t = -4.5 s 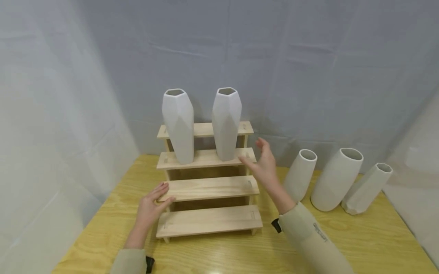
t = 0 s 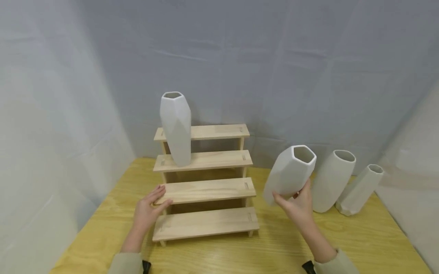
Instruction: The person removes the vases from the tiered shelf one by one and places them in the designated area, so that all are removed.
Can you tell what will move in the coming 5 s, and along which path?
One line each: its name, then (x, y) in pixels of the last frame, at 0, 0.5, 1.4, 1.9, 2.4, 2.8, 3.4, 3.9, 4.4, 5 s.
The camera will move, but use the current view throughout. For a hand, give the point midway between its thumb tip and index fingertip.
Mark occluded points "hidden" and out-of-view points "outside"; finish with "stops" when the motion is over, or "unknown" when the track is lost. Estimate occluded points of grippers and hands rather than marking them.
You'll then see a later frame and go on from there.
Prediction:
white faceted ceramic vase: (289, 176) (302, 185) (331, 200) (351, 205) (359, 207) stops
right hand: (278, 181) (289, 190) (321, 205) (340, 210) (349, 210) (351, 211) (350, 209) (351, 210) (350, 209) (355, 209)

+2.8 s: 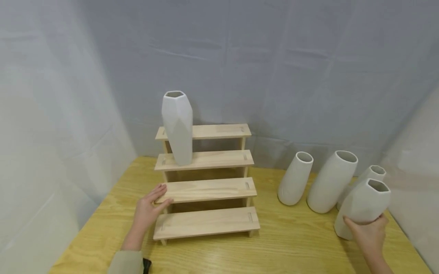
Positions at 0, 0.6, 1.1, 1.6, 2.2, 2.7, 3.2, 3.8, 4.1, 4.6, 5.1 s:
right hand: (352, 212) (351, 210) (352, 211) (351, 209) (356, 210) (347, 218) (312, 205) (267, 182) (249, 173) (222, 161) (202, 154)

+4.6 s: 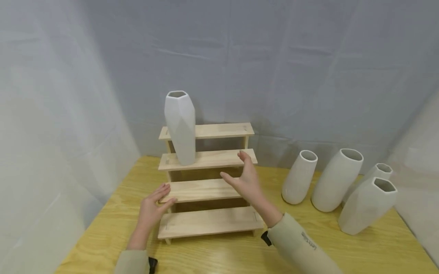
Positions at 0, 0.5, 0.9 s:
right hand: (225, 161) (205, 153) (193, 144)

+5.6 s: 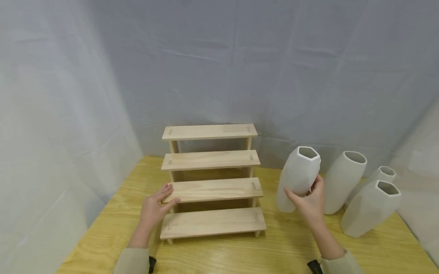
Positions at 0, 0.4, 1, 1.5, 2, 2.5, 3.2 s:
white faceted ceramic vase: (298, 178) (306, 187) (321, 195) (325, 198) (326, 199) stops
right hand: (291, 179) (300, 188) (314, 195) (319, 198) stops

